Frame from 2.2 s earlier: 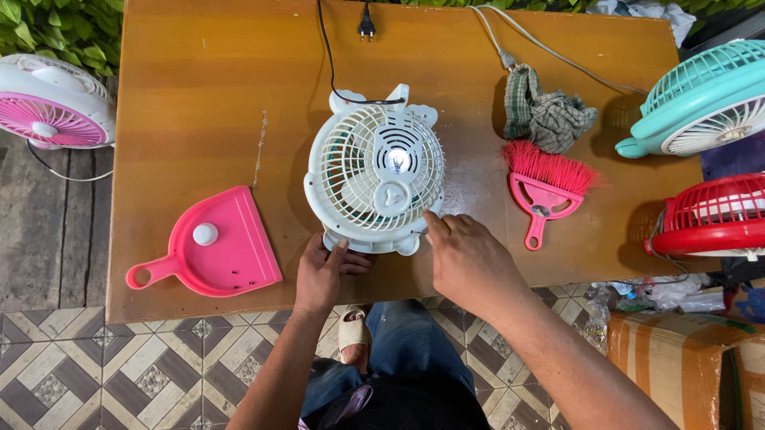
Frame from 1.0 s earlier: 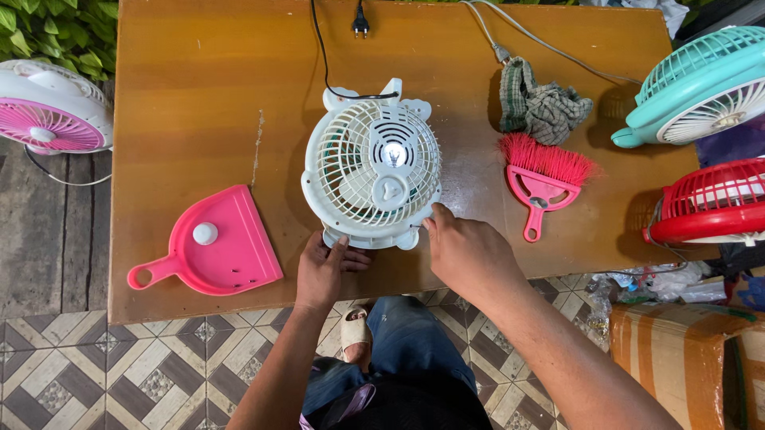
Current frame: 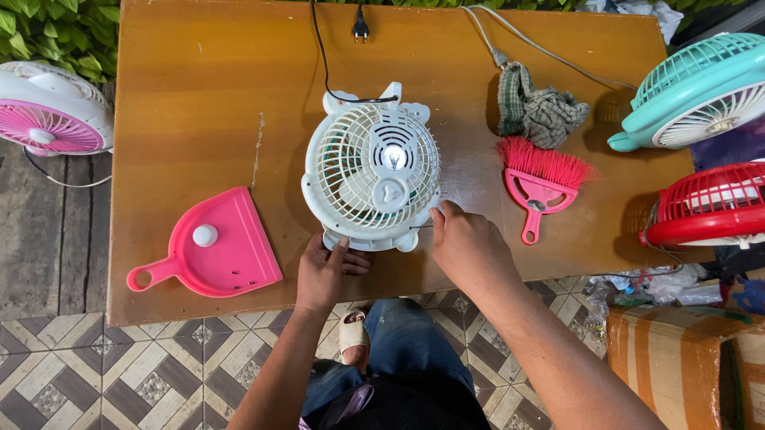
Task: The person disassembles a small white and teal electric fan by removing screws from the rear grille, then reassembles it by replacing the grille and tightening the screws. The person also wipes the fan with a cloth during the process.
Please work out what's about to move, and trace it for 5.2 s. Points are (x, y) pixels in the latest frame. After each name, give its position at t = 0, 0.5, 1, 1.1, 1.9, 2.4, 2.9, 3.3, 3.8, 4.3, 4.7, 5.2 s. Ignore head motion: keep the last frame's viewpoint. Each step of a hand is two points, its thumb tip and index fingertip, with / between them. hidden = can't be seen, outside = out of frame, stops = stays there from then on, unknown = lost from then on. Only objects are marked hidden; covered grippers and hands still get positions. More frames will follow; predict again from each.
yellow and black screwdriver: (440, 227) (440, 226) (488, 235) (484, 234) (449, 225) (449, 227) (448, 230) (449, 232) (442, 232) (491, 234) (440, 259) (445, 252)
left hand: (344, 238)/(349, 240) (345, 237)/(349, 240) (375, 252)/(379, 274) (387, 249)/(391, 269) (421, 244)/(422, 274) (245, 289)/(242, 280) (252, 286)/(250, 286) (247, 285)/(239, 287) (270, 281)/(258, 280) (363, 274)/(364, 281) (409, 264)/(412, 266) (385, 256)/(397, 271)
right hand: (434, 215)/(444, 219) (434, 223)/(436, 201) (492, 238)/(490, 226) (486, 237)/(483, 227) (436, 227)/(449, 220) (437, 222)/(446, 219) (437, 222)/(446, 217) (437, 223)/(446, 219) (435, 238)/(448, 225) (480, 247)/(488, 240) (424, 266)/(421, 257) (423, 253)/(420, 247)

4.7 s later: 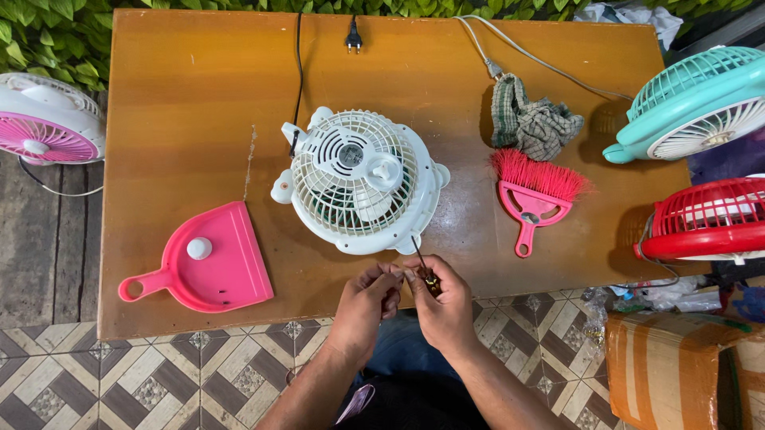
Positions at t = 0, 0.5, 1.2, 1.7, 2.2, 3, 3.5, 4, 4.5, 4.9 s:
yellow and black screwdriver: (427, 271) (433, 264) (414, 232) (432, 235) (423, 237) (458, 252) (435, 246) (435, 245) (421, 239) (414, 236)
left hand: (395, 275)/(398, 278) (371, 267)/(384, 282) (347, 244)/(357, 256) stops
right hand: (411, 278)/(408, 268) (410, 264)/(407, 258) (398, 240)/(397, 237) (406, 240)/(406, 237) (402, 242)/(403, 238) (457, 259)/(461, 248) (434, 251)/(442, 244) (432, 250)/(440, 243) (413, 239)/(427, 238) (410, 240)/(423, 221)

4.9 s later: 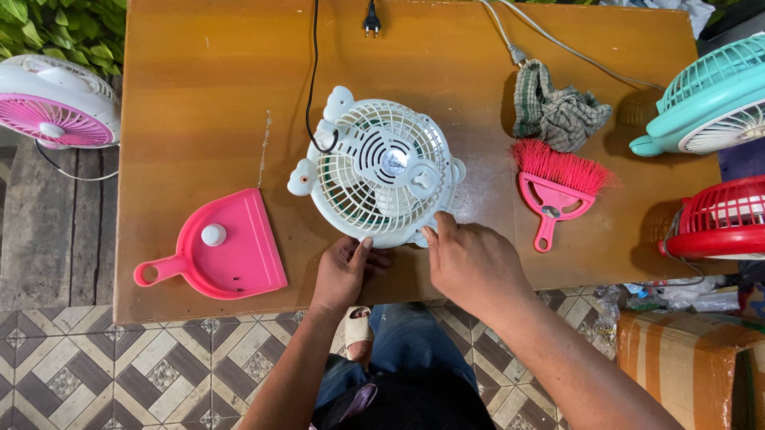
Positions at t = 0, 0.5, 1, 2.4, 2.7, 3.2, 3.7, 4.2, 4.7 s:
yellow and black screwdriver: (438, 236) (446, 240) (438, 239) (454, 236) (503, 242) (472, 235) (472, 236) (474, 237) (456, 275)
small dark screw: (237, 278) (237, 278) (237, 278) (237, 278) (237, 278) (237, 278) (285, 279) (335, 281) (388, 282)
left hand: (368, 239)/(376, 249) (368, 241)/(377, 247) (367, 241)/(377, 247) (368, 241)/(376, 247) (374, 242)/(383, 255) (390, 242)/(400, 249) (239, 289)/(235, 275) (242, 291)/(237, 286) (385, 283)/(388, 284)
right hand: (434, 241)/(446, 221) (441, 232)/(439, 197) (430, 237)/(435, 216) (452, 231)/(454, 213) (506, 246)/(508, 226) (471, 245)/(478, 232) (471, 244)/(478, 233) (472, 247)/(480, 235) (447, 284)/(449, 274)

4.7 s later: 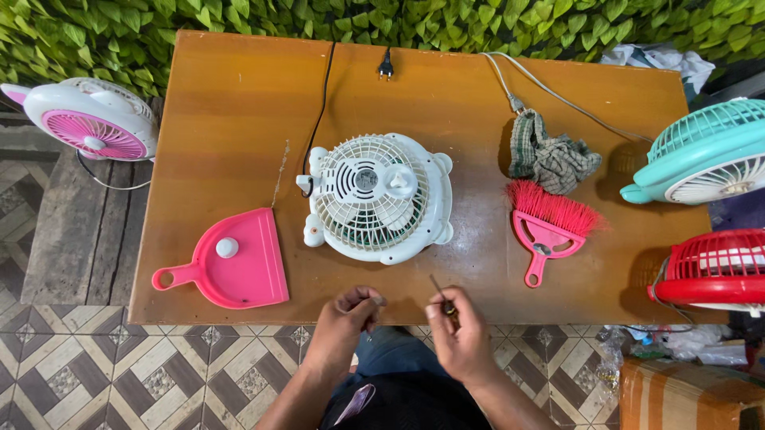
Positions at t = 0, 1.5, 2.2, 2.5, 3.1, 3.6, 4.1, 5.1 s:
yellow and black screwdriver: (445, 300) (449, 239) (446, 234) (449, 233) (477, 236) (467, 228) (457, 227) (439, 225)
left hand: (377, 302)/(381, 303) (354, 253)/(337, 253) stops
right hand: (435, 308)/(438, 299) (434, 244)/(434, 245) (426, 238)/(432, 245) (427, 237)/(435, 242) (486, 249)/(482, 240) (466, 232)/(469, 226) (457, 232)/(461, 223) (432, 227)/(446, 223)

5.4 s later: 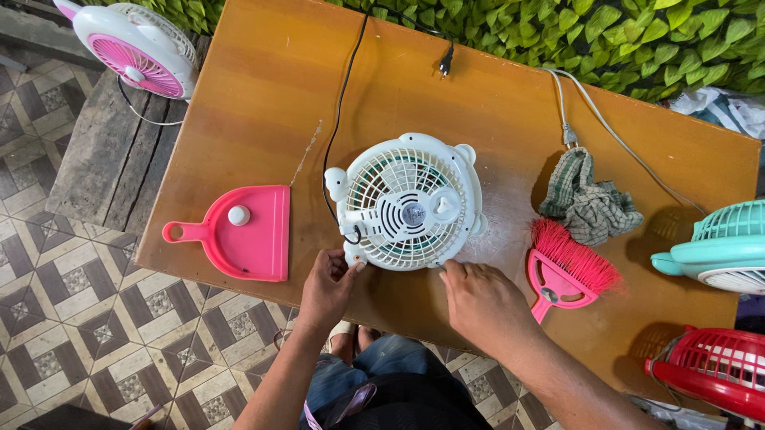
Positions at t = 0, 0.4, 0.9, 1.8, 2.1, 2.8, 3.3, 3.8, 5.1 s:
yellow and black screwdriver: (449, 270) (453, 269) (449, 270) (452, 270) (452, 268) (458, 268) (452, 267) (465, 280) (487, 290)
left hand: (362, 263)/(349, 256) (362, 263)/(349, 257) (362, 263)/(349, 257) (364, 264)/(350, 258) (364, 264)/(350, 258) (363, 268)/(348, 261) (364, 269)/(348, 264) (368, 271)/(349, 264) (241, 270)/(228, 270)
right hand: (444, 276)/(452, 267) (451, 274)/(463, 268) (440, 271)/(450, 262) (447, 278)/(460, 279) (448, 279)/(452, 254) (451, 270)/(466, 238) (444, 278)/(449, 245) (476, 290)/(483, 278) (489, 301)/(493, 286)

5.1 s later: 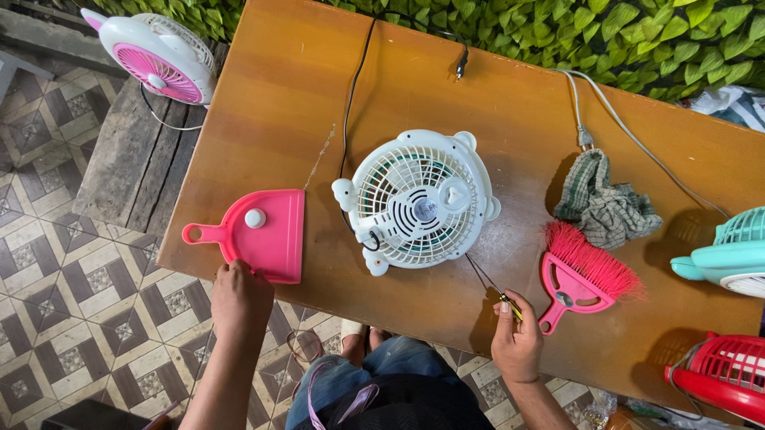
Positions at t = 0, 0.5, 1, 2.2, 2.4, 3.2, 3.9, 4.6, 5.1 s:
white and teal electric fan: (418, 201) (418, 201) (418, 200) (417, 200) (416, 200) (420, 201) (417, 199) (419, 197) (424, 179)
yellow and black screwdriver: (501, 295) (496, 292) (497, 293) (497, 292) (496, 291) (498, 293) (515, 302) (444, 284) (446, 263)
left hand: (256, 272)/(244, 271) (260, 277)/(246, 274) (374, 276)/(369, 272) (374, 280)/(378, 262) (370, 287)/(376, 260) (376, 282)/(380, 264) (390, 265)/(391, 274) (396, 268)/(396, 271) (404, 253)/(406, 257)
right hand: (503, 306)/(507, 292) (498, 302)/(503, 288) (498, 303)/(502, 290) (499, 300)/(502, 288) (498, 300)/(501, 288) (498, 301)/(502, 289) (518, 314)/(521, 303) (445, 292)/(451, 280) (446, 271)/(451, 260)

